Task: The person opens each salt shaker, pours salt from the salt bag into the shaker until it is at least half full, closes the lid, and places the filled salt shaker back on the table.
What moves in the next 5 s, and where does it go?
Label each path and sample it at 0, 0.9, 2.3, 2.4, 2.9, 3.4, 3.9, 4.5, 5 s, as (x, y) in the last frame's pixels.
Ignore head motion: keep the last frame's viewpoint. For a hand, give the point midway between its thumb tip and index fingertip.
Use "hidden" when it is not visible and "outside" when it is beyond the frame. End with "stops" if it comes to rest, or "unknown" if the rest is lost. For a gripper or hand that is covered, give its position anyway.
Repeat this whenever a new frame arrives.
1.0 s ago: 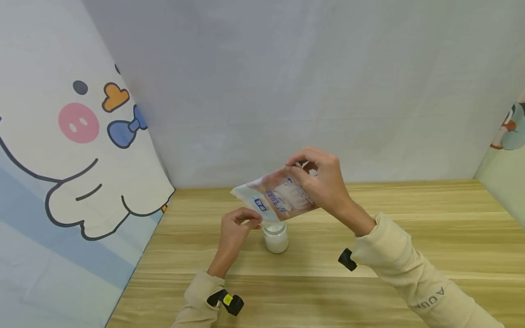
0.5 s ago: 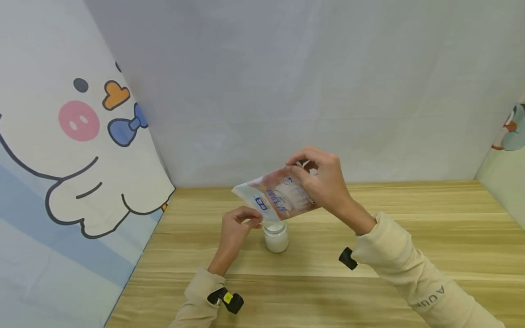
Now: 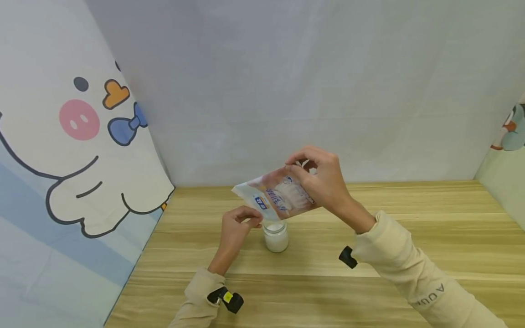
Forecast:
pink and white salt bag: (280, 193) (279, 193) (274, 196) (273, 196) (290, 199) (306, 210) (321, 228) (330, 232) (331, 231)
left hand: (259, 213) (259, 213) (257, 216) (257, 216) (255, 209) (264, 195) (291, 191) (306, 192) (311, 200)
right hand: (283, 165) (283, 165) (276, 167) (277, 167) (315, 177) (340, 214) (344, 252) (347, 262) (348, 255)

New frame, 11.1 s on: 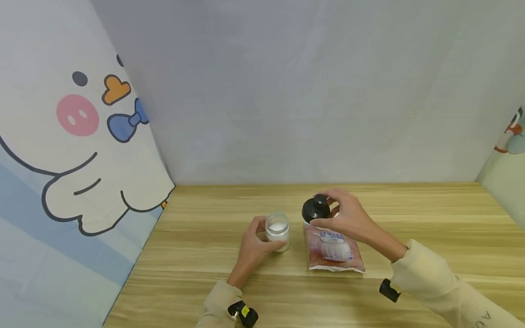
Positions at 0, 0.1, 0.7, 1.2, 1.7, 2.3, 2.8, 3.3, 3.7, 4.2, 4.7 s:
black salt shaker lid: (316, 210) (312, 210) (285, 214) (277, 219) stops
right hand: (306, 208) (303, 208) (276, 214) (269, 218) (268, 218) (266, 220) (268, 218) stops

